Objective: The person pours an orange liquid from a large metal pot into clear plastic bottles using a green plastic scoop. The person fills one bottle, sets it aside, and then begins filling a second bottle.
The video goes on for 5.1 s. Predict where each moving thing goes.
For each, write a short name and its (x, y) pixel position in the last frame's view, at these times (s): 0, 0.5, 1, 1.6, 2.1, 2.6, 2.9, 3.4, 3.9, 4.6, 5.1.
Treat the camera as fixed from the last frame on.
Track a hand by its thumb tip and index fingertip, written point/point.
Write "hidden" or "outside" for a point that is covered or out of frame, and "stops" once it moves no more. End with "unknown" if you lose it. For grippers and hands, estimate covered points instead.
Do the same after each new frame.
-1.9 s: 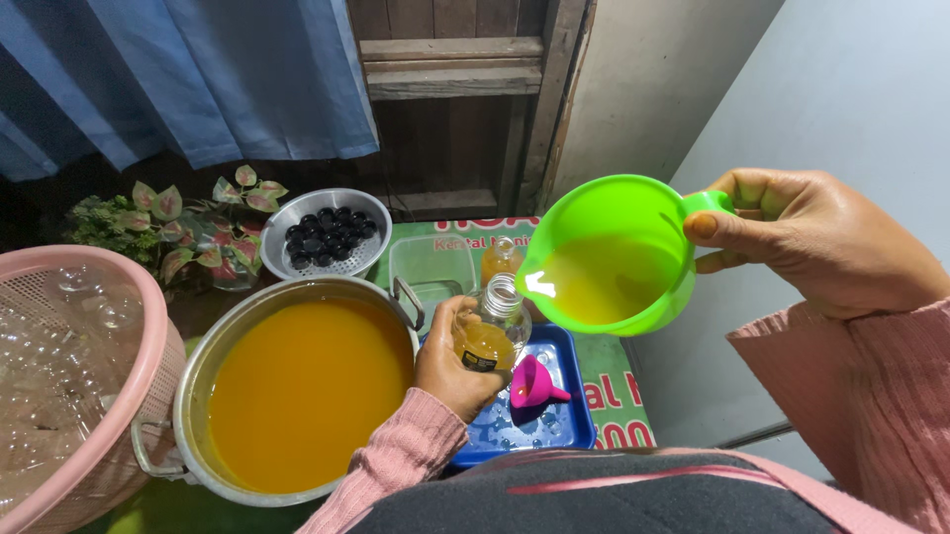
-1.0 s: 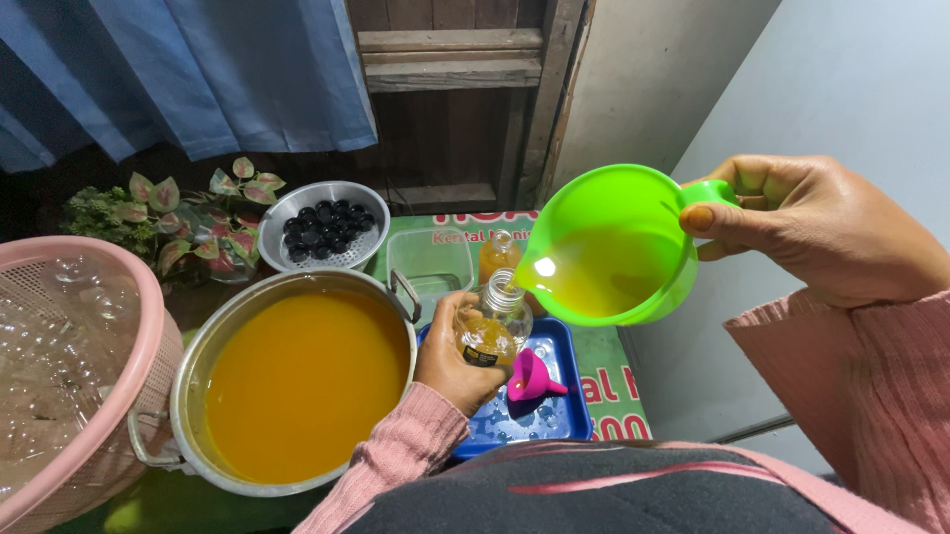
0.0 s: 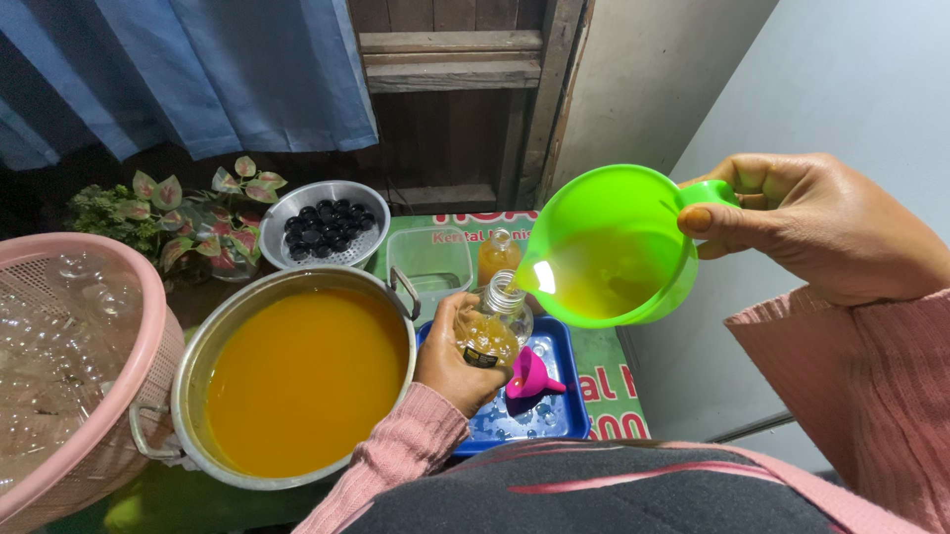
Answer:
right hand: (694, 209)/(685, 220) (690, 213)/(680, 219) (691, 216)/(683, 217) (692, 221)/(681, 216) (691, 224)/(676, 217) (684, 221)/(674, 216) (687, 227)/(680, 211) (695, 228)/(683, 214) (692, 231)/(681, 213) stops

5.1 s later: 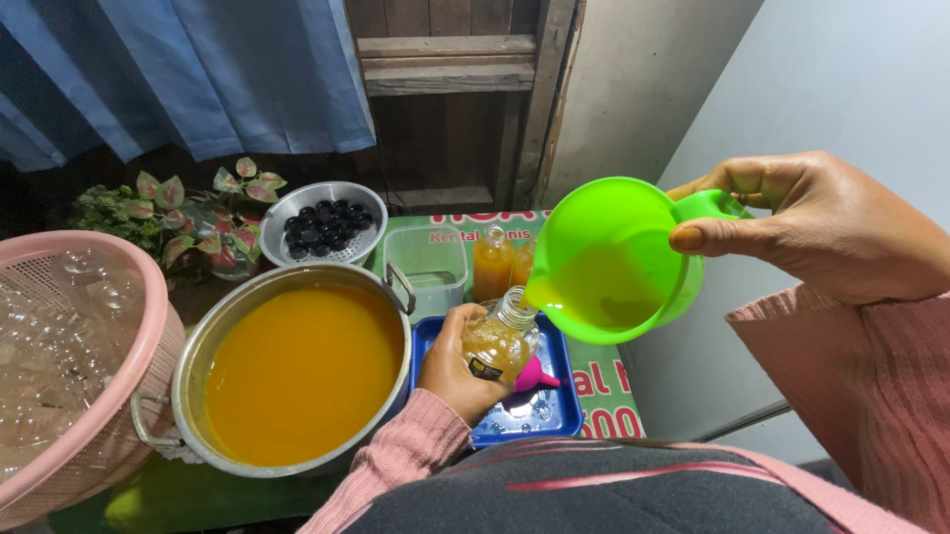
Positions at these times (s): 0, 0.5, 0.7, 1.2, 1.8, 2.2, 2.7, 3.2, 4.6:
green plastic scoop: (617, 260) (616, 260) (615, 260) (613, 260) (611, 261) (612, 262) (612, 264) (611, 265) (632, 275)
right hand: (682, 234)/(677, 218) (679, 232)/(670, 212) (681, 233)/(670, 214) (677, 234)/(662, 212) (678, 237)/(663, 214) (678, 240)/(663, 215) (677, 243)/(663, 216) (675, 244)/(661, 216) (696, 260)/(680, 229)

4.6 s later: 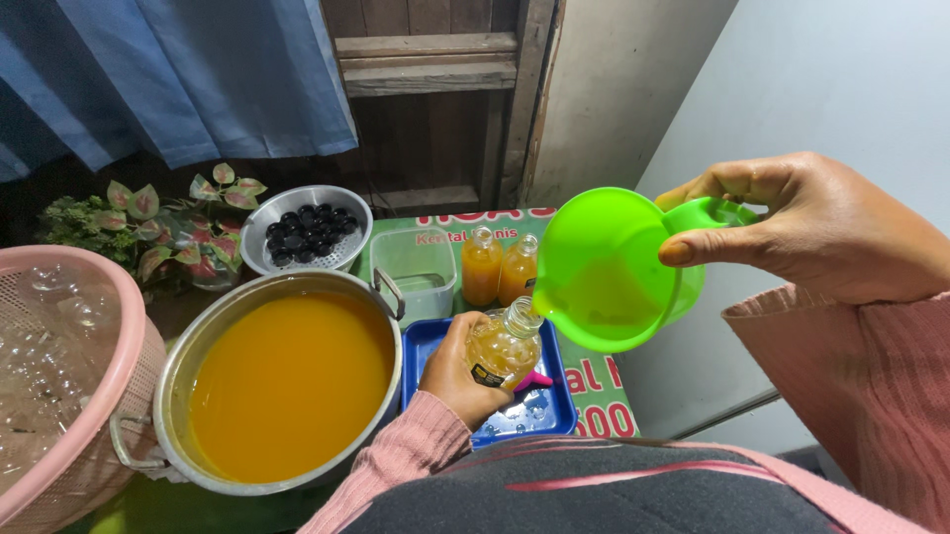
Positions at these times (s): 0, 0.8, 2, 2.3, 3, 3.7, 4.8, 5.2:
green plastic scoop: (616, 270) (612, 271) (606, 270) (605, 269) (602, 270) (601, 272) stops
right hand: (678, 253)/(662, 223) (674, 254)/(659, 220) (660, 251)/(653, 222) (653, 247)/(651, 219) (648, 254)/(647, 215) (643, 254)/(642, 214) (636, 256)/(633, 212) (627, 264)/(623, 208)

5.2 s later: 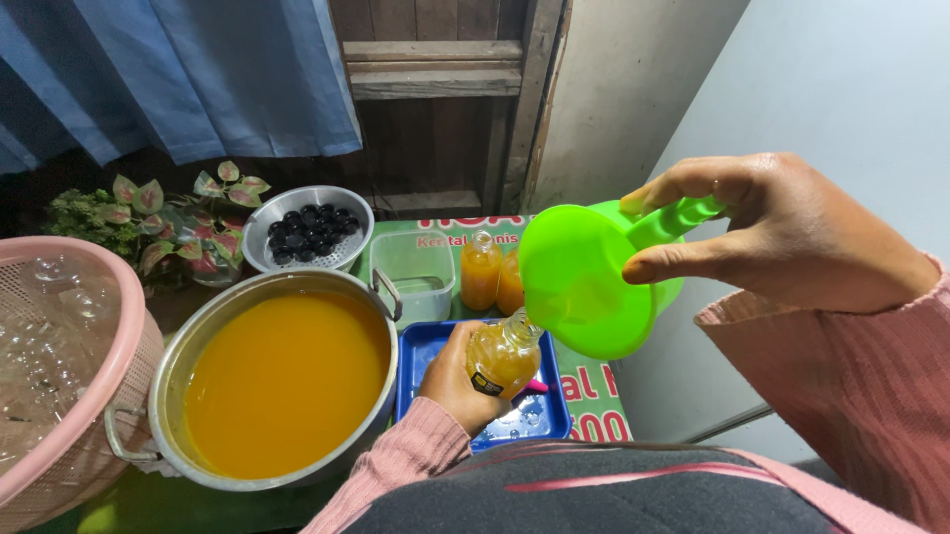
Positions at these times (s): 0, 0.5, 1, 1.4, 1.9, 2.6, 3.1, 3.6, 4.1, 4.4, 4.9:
green plastic scoop: (597, 277) (590, 275) (585, 278) (539, 234) (479, 380) (461, 392) stops
clear plastic bottle with label: (502, 357) (502, 359) (497, 363) (441, 359) (390, 362) (437, 329) (489, 297) (539, 176) (518, 201) (495, 233) (491, 250)
left hand: (526, 401)/(496, 333) (514, 405)/(491, 334) (509, 411)/(485, 339) (467, 389)/(427, 331) (421, 386)/(374, 329) (461, 363)/(426, 297) (512, 337)/(482, 257) (469, 299)/(440, 248) (445, 274)/(426, 240) (439, 266)/(421, 233) (437, 271)/(418, 239)
right hand: (629, 271)/(626, 216) (635, 289)/(622, 221) (637, 301)/(614, 229) (623, 195)/(604, 196) (519, 352)/(515, 362) (508, 295)/(480, 257) (489, 281)/(488, 246) (544, 141)/(556, 117) (523, 179)/(538, 159) (499, 219)/(510, 200) (494, 247)/(497, 225)

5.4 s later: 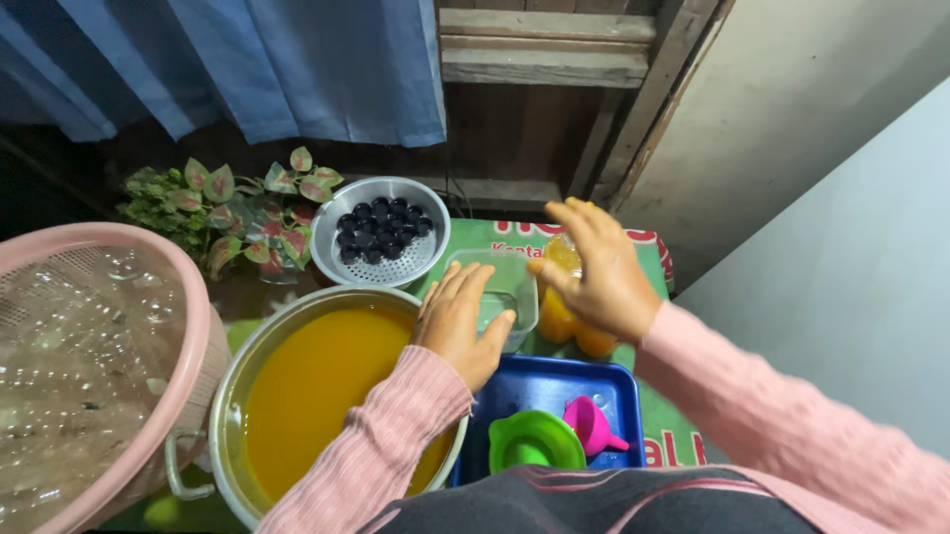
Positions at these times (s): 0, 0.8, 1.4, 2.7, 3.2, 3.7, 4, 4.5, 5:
green plastic scoop: (536, 445) (536, 445) (536, 445) (536, 445) (536, 445) (536, 445) (536, 445) (568, 412) (556, 409)
clear plastic bottle with label: hidden hidden hidden (77, 345) (58, 287) (279, 366) (306, 367) (335, 373) (369, 410)
left hand: (505, 315)/(486, 268) (341, 418)/(300, 374) (178, 394)/(151, 362) (126, 379)/(64, 321) outside/(13, 325) (268, 390)/(284, 325) (329, 389)/(290, 314) (363, 390)/(310, 313) (394, 414)/(349, 347)
right hand: (537, 268)/(556, 207) (389, 427)/(385, 347) (290, 438)/(283, 384) (261, 423)/(273, 383) (276, 348)/(284, 334) (243, 424)/(279, 335) (393, 391)/(413, 343) (591, 397)/(623, 387) (589, 416)/(596, 417)

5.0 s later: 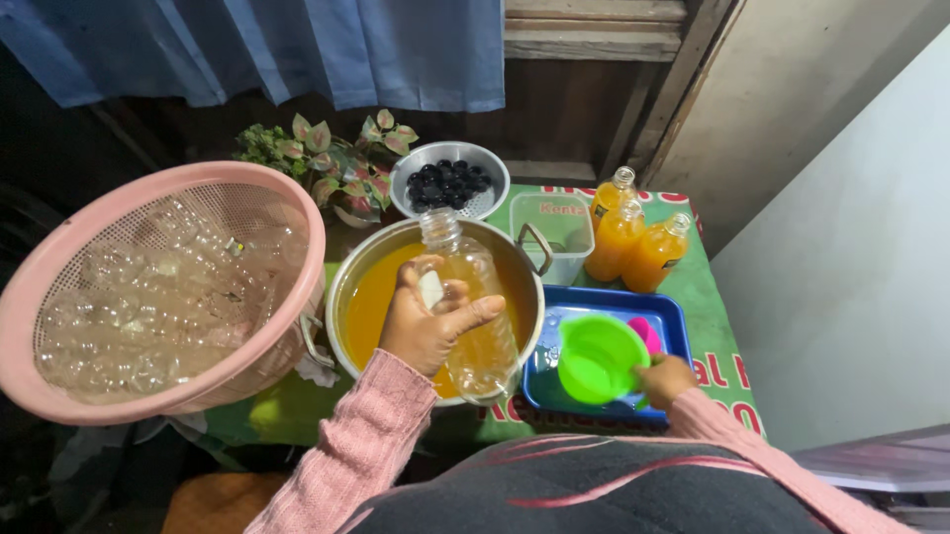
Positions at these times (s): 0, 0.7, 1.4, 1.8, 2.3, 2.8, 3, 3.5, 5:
green plastic scoop: (601, 359) (456, 166) (467, 179) (418, 235) (416, 306) (441, 327) (434, 329) (446, 319) (557, 216)
clear plastic bottle with label: (468, 309) (517, 267) (523, 292) (624, 241) (640, 260) (629, 278) (628, 281) (630, 284) (601, 316)
left hand: (493, 305)/(445, 262) (513, 262)/(509, 212) (469, 222)/(504, 239) (409, 287)/(407, 275) (419, 328)/(410, 298) (431, 341)/(428, 316) (424, 326)/(414, 313) (406, 314)/(393, 310) (450, 200)/(432, 190)
right hand: (633, 364)/(638, 368) (598, 188)/(535, 212) (522, 295)/(507, 246) (648, 211)/(617, 197) (651, 225)/(638, 203) (640, 245)/(628, 216) (637, 257)/(639, 221) (635, 271)/(652, 232) (585, 325)/(620, 260)

